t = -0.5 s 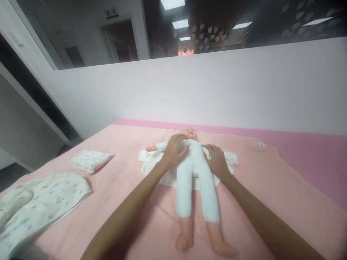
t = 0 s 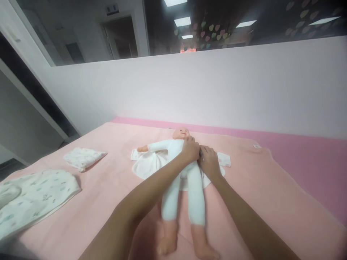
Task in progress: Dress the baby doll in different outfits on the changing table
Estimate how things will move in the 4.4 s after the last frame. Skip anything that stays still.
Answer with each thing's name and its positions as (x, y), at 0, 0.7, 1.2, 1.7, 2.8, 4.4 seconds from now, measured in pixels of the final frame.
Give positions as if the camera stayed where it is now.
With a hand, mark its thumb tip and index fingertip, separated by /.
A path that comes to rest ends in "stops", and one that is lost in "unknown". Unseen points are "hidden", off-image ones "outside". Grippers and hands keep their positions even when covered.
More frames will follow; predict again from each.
baby doll with white cloth body: (183, 160) (174, 159) (172, 158) (177, 161) (194, 157) outside
white baby shirt with pink print: (158, 165) (193, 170) (194, 170) (197, 172) (167, 169) (177, 165)
left hand: (198, 154)/(196, 147) (184, 146)/(182, 139) (178, 143)/(177, 136) (186, 147)/(186, 137) (175, 146)/(170, 143) (152, 139)/(150, 141)
right hand: (203, 156)/(198, 149) (209, 155)/(204, 149) (208, 155)/(205, 151) (200, 150)/(206, 139) (216, 145)/(221, 148) (263, 152)/(260, 150)

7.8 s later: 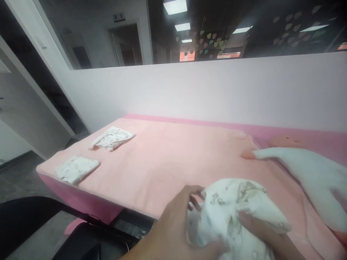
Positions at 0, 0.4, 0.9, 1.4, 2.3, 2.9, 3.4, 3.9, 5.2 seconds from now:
white baby shirt with green print: (236, 217) (208, 195) (199, 172) (187, 174) (188, 167) (190, 173) (185, 155) (184, 156) (183, 147)
left hand: (221, 250)/(208, 195) (177, 171)/(177, 179) (176, 171)/(180, 162) (179, 153)/(177, 155) (165, 168)/(161, 175) (163, 145)/(163, 146) (171, 139)/(171, 137) (164, 138)/(161, 140) (167, 132)/(167, 134)
right hand: (238, 217)/(218, 197) (237, 182)/(235, 166) (230, 166)/(225, 159) (199, 167)/(197, 161) (224, 166)/(216, 178) (211, 143)/(214, 149) (201, 146)/(202, 144) (209, 150)/(214, 153) (194, 160)/(200, 162)

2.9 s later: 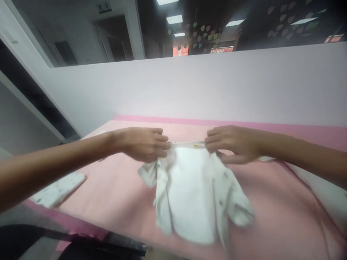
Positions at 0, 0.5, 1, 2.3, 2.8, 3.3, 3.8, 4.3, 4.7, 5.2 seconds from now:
white baby shirt with green print: (192, 191) (183, 160) (183, 161) (181, 152) (180, 151) (178, 156) (180, 153) (184, 153) (181, 152) (185, 157)
left hand: (158, 158)/(157, 160) (167, 143)/(168, 141) (160, 143)/(157, 145) (163, 135)/(162, 138) (158, 148)/(154, 147) (153, 146)/(150, 151) (158, 147)/(158, 148) (169, 161)/(169, 162) (162, 153)/(162, 154) (163, 161)/(162, 160)
right hand: (216, 154)/(220, 161) (202, 151)/(202, 148) (210, 154)/(215, 156) (194, 167)/(201, 169) (190, 153)/(191, 152) (171, 136)/(172, 136) (169, 137)/(167, 134) (182, 137)/(179, 141) (175, 134)/(173, 134) (177, 137)/(182, 141)

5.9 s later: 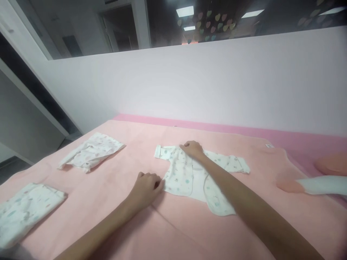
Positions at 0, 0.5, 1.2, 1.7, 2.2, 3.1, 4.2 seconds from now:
left hand: (164, 180)/(154, 192) (178, 190)/(175, 185) (165, 170)/(163, 175) (157, 175)/(159, 163) (195, 163)/(191, 164) (216, 145)/(215, 147) (206, 152)/(213, 151)
right hand: (182, 145)/(184, 148) (184, 147)/(189, 149) (179, 142)/(183, 149) (175, 151)/(173, 145) (208, 207)/(219, 209) (260, 187)/(262, 187) (251, 204)/(246, 210)

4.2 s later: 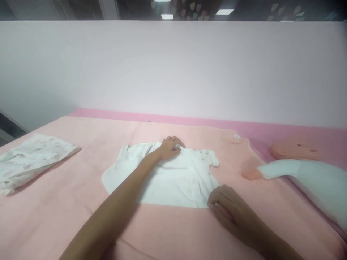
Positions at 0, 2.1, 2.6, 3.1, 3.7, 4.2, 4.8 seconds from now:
baby doll with white cloth body: (325, 182) (346, 197) (341, 190) (207, 176) (174, 165) (173, 169) (175, 168)
white baby shirt with green print: (169, 177) (158, 174) (158, 174) (158, 174) (158, 174) (149, 177) (149, 178)
left hand: (178, 150)/(185, 148) (285, 194)/(266, 175) (264, 173)/(257, 166) (160, 157)/(160, 151) (131, 159)/(134, 149) (142, 155)/(136, 155) (128, 149)/(129, 154)

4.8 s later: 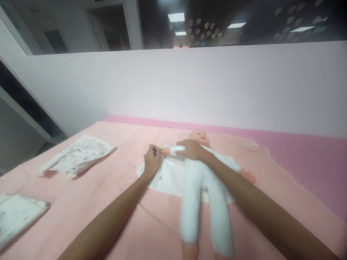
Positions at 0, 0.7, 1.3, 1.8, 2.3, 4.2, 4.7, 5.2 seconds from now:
baby doll with white cloth body: (200, 166) (197, 164) (188, 162) (182, 162) (179, 162) (173, 160) (173, 159) (177, 159)
white baby shirt with green print: (172, 176) (172, 175) (164, 171) (161, 169) (159, 168) (192, 176) (195, 175) (198, 175)
left hand: (159, 148)/(158, 153) (150, 149)/(149, 149) (148, 158)/(151, 155) (148, 156)/(151, 152) (143, 153)/(144, 151) (204, 153)/(210, 148) (206, 161)/(205, 152) (196, 154)/(198, 147)
right hand: (177, 154)/(182, 154) (214, 154)/(210, 145) (204, 156)/(203, 150) (197, 160)/(194, 149) (192, 162)/(191, 155) (210, 159)/(209, 163) (217, 155)/(220, 161) (203, 159)/(207, 164)

